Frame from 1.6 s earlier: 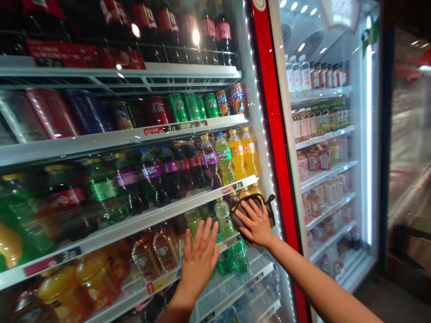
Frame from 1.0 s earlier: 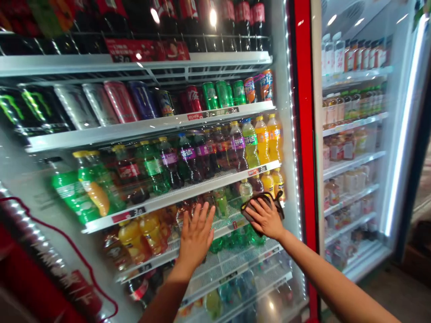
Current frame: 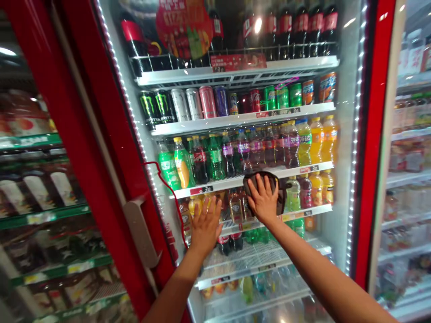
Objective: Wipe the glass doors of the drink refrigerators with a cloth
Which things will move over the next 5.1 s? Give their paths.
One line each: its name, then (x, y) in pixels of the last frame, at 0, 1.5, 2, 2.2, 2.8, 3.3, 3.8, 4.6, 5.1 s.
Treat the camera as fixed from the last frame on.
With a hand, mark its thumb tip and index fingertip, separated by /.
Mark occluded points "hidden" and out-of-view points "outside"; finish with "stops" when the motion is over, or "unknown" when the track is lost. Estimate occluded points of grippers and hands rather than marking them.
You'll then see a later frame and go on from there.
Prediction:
dark gray and yellow cloth: (263, 192) (158, 218) (181, 239) (176, 221) (177, 233) (180, 241) (212, 225) (239, 232) (269, 227)
left hand: (223, 222)/(221, 202) (134, 256)/(112, 236) (120, 271)/(107, 250) (136, 266)/(124, 246) (194, 223)/(174, 213) (194, 231)/(174, 226) (228, 224)/(212, 212) (251, 233)/(258, 224) (279, 235)/(293, 229)
right hand: (251, 197)/(250, 181) (151, 225)/(131, 221) (170, 254)/(153, 254) (163, 234)/(151, 220) (211, 223)/(206, 214) (245, 230)/(234, 223) (272, 227)/(259, 219) (309, 230)/(292, 222) (331, 232)/(310, 220)

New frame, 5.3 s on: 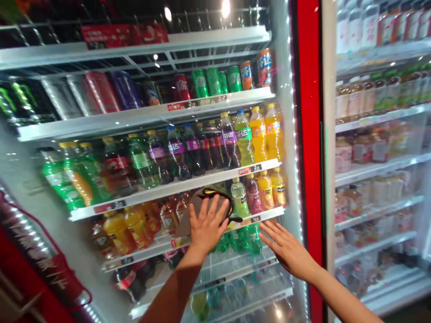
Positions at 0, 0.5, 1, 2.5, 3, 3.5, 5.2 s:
dark gray and yellow cloth: (205, 212) (258, 203) (294, 206) (250, 255) (223, 281) (186, 296) outside
left hand: (223, 222)/(229, 207) (273, 215)/(283, 200) (309, 223)/(321, 211) (264, 259)/(273, 249) (231, 285)/(245, 276) (200, 304)/(209, 290) (105, 307)/(72, 317)
right hand: (284, 249)/(258, 235) (317, 241)/(303, 218) (347, 243)/(338, 222) (325, 264)/(313, 244) (286, 277)/(274, 258) (237, 300)/(225, 280) (199, 303)/(187, 288)

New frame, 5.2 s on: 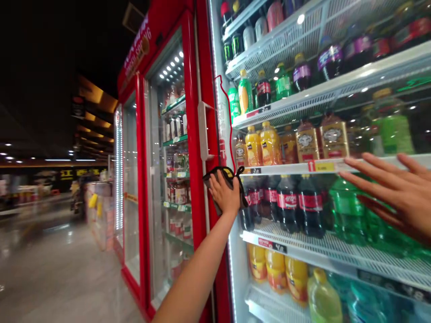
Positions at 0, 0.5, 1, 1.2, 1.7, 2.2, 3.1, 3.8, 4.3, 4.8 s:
dark gray and yellow cloth: (224, 187) (224, 176) (252, 169) (260, 199) (284, 208) (324, 205) (360, 148) outside outside outside
left hand: (234, 179)/(218, 171) (235, 166)/(219, 159) (268, 162)/(251, 147) (284, 210)/(285, 185) (309, 224)/(313, 198) (364, 223)/(370, 191) (412, 139)/(383, 107) outside outside outside
right hand: (364, 203)/(337, 173) (356, 202)/(341, 181) (367, 196)/(349, 179) (376, 190)/(358, 174) (403, 184)/(389, 154) outside/(421, 188) outside unknown

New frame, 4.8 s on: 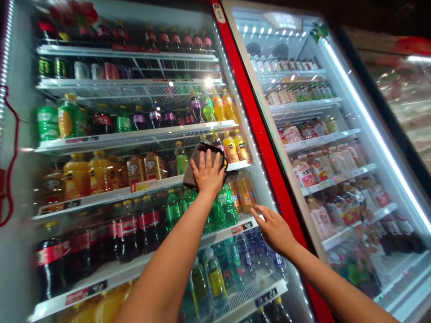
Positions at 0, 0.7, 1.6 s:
dark gray and yellow cloth: (205, 167) (245, 191) (265, 192)
left hand: (223, 168)/(219, 154) (261, 204)/(266, 188) (280, 206)/(284, 190)
right hand: (266, 221)/(252, 210) (281, 224)/(264, 213) (299, 204)/(286, 194)

